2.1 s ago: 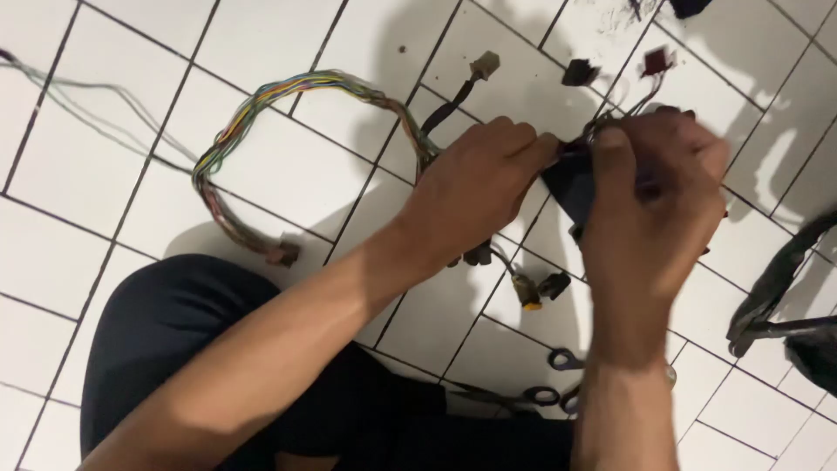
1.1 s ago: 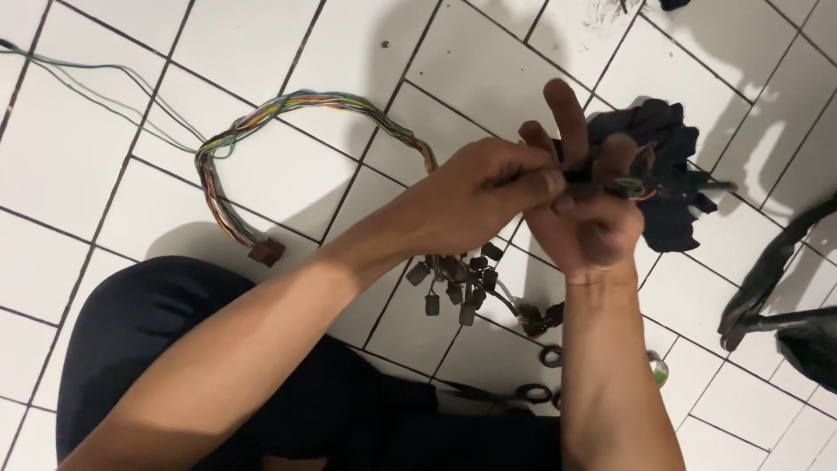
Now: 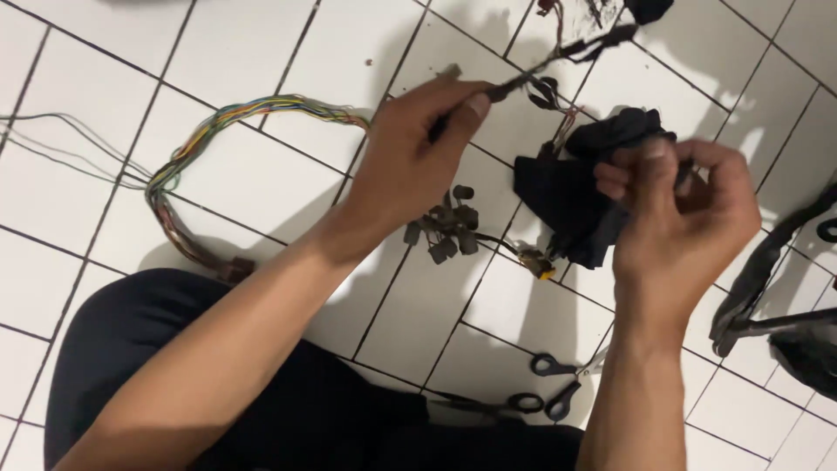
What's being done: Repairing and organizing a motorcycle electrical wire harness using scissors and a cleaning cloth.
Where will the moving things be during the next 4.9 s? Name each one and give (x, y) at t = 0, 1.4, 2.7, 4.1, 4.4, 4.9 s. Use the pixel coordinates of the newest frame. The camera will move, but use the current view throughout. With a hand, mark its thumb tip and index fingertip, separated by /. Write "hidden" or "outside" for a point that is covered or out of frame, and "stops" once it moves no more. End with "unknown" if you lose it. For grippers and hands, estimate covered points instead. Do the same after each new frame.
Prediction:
multicolored motorcycle wire harness: (373, 128) (418, 141) (368, 87) (431, 151) (424, 166) (430, 172)
dark cleaning cloth: (583, 186) (583, 186) (520, 3) (615, 131) stops
left hand: (479, 102)/(490, 102) (534, 188)/(554, 153) (439, 100)/(445, 113) (571, 195)/(584, 166) (566, 189)/(575, 172) (569, 212)/(605, 200)
right hand: (660, 141)/(660, 149) (655, 98)/(679, 84) outside/(527, 35) (623, 187)/(603, 167) (635, 163)/(613, 152) (679, 195)/(635, 181)

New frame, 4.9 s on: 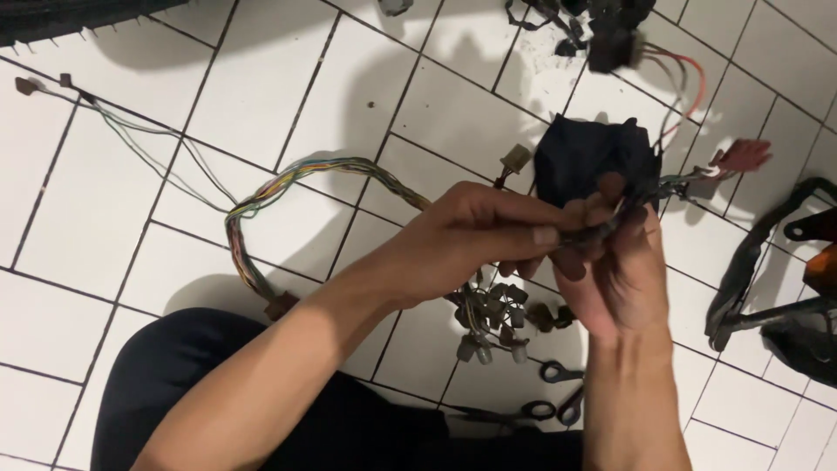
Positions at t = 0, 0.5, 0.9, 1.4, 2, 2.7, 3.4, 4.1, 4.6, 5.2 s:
multicolored motorcycle wire harness: (424, 205) (418, 188) (425, 187) (414, 189) (411, 176) (417, 185) (413, 178) (409, 181) (393, 179) (393, 183)
left hand: (550, 239)/(582, 226) (560, 239)/(574, 223) (557, 224)/(569, 195) (538, 198)/(544, 180) (543, 196)/(547, 177) (542, 207)/(553, 187) (530, 187)/(556, 184) (529, 195)/(531, 176) (501, 175)/(518, 159) (520, 172)/(532, 154)
right hand: (647, 219)/(609, 206) (611, 224)/(627, 182) (618, 205)/(677, 163) (581, 215)/(638, 217) (591, 196)/(611, 187) (592, 222)/(603, 221) (631, 182)/(615, 169) (597, 183)/(574, 186) (649, 231)/(642, 236) (553, 366)/(610, 382)

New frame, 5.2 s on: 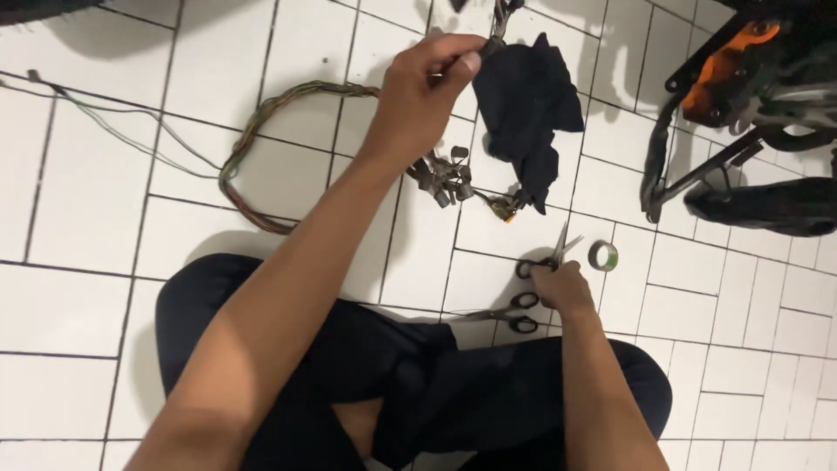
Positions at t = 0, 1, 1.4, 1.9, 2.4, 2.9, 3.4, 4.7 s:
multicolored motorcycle wire harness: (377, 92) (353, 77) (352, 72) (365, 59) (373, 57) (389, 49) (392, 57) (391, 77)
large black-handled scissors: (500, 314) (497, 270) (518, 236) (499, 114) (502, 118) (494, 101) (514, 111) (545, 132)
left hand: (478, 60)/(483, 47) (452, 36)/(456, 42) (459, 41)/(467, 9) (478, 33)/(489, 7) (485, 32)/(496, 9) (497, 33)/(507, 11) (498, 42)/(508, 36) (491, 70)/(487, 43)
right hand: (526, 268)/(573, 274) (510, 290)/(510, 257) (523, 279)/(520, 237) (502, 172)/(479, 156) (506, 174)/(481, 158) (486, 148)/(468, 136) (513, 155)/(499, 168) (524, 173)/(541, 166)

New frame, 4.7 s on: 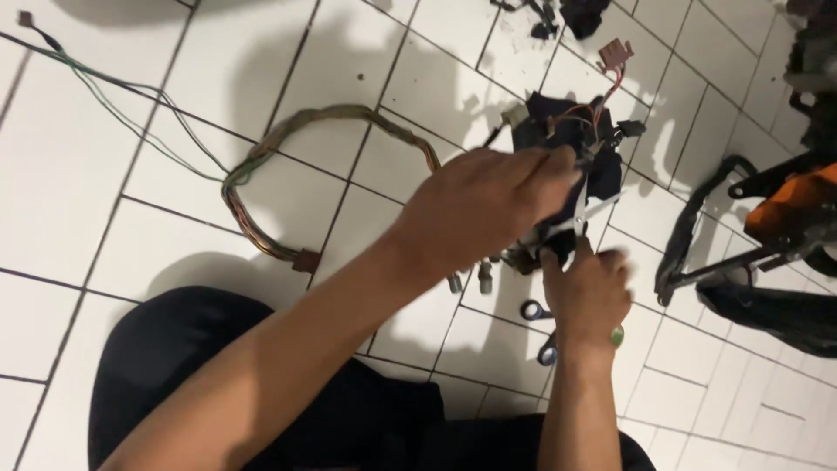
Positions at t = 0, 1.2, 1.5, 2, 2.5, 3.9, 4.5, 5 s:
multicolored motorcycle wire harness: (433, 162) (418, 190) (414, 177) (417, 175) (419, 163) (410, 200) (388, 191) (415, 206)
left hand: (550, 180)/(553, 153) (544, 151)/(546, 149) (558, 150)/(562, 140) (554, 203)/(565, 183) (556, 183)/(563, 159) (522, 165)/(529, 176) (521, 186)/(535, 169) (502, 169)/(506, 163)
right hand: (547, 257)/(566, 251) (558, 189)/(546, 172) (561, 192)/(551, 172) (534, 211)/(564, 203) (564, 194)/(588, 181) (534, 198)/(526, 179) (517, 208)/(524, 201) (512, 191)/(512, 176)

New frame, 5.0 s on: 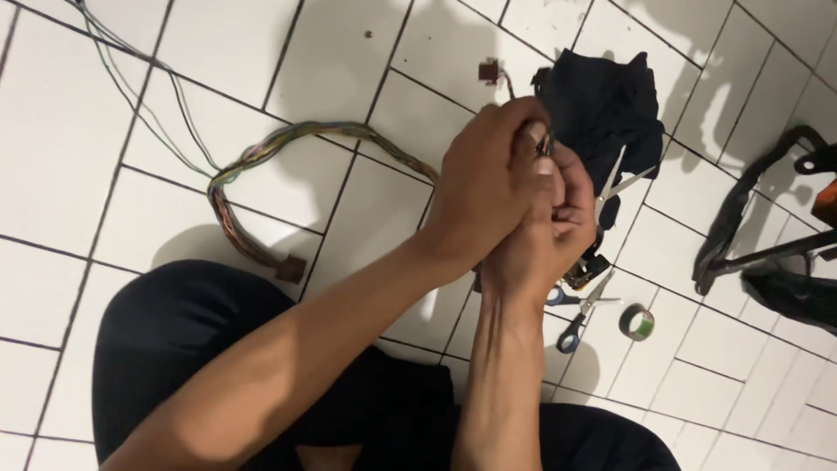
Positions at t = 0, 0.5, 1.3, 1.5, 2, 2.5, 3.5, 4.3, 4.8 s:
multicolored motorcycle wire harness: (434, 177) (437, 189) (418, 173) (413, 173) (413, 171) (404, 164) (411, 139) (410, 134) (418, 147)
left hand: (534, 136)/(538, 130) (543, 135)/(546, 136) (536, 99)/(537, 99) (534, 95)/(536, 91) (540, 140)/(547, 133) (544, 146)/(506, 125) (556, 169)/(573, 140) (545, 154)/(549, 140) (548, 147)/(525, 132)
right hand: (543, 163)/(544, 145) (530, 172)/(540, 167) (542, 165)/(526, 151) (539, 166)/(525, 153) (558, 166)/(593, 148) (557, 165)/(569, 145) (551, 197)/(547, 164) (648, 159)/(689, 106) (632, 167)/(699, 100)

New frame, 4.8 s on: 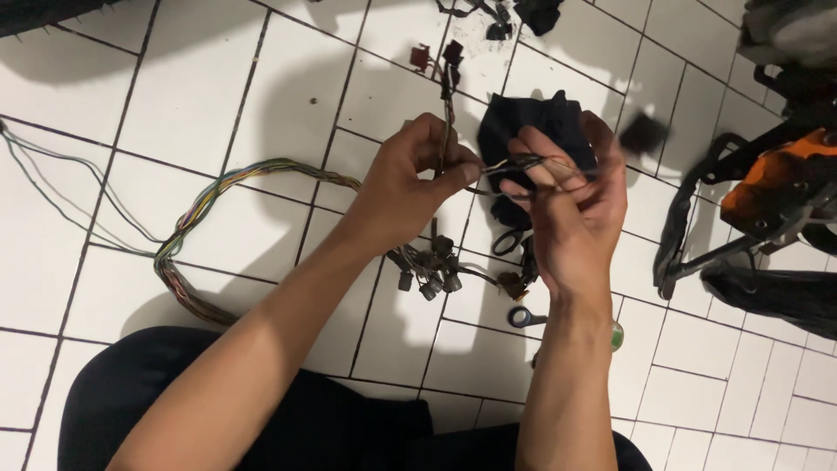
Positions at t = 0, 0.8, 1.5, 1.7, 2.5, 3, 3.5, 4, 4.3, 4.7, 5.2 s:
left hand: (473, 171)/(449, 161) (465, 153)/(477, 136) (458, 136)/(474, 126) (457, 140)/(480, 123) (478, 182)/(492, 110) (481, 183)/(484, 100) (482, 190)/(487, 98) (479, 179)/(473, 104) (480, 191)/(471, 142) (471, 169)/(463, 120) (459, 194)/(490, 107)
right hand: (547, 179)/(588, 117) (560, 164)/(564, 155) (587, 159)/(596, 182) (582, 160)/(590, 178) (575, 156)/(592, 171) (548, 195)/(584, 171) (562, 154)/(582, 177) (561, 166)/(582, 180) (553, 164)/(572, 174) (560, 160)/(577, 175) (581, 165)/(584, 163)

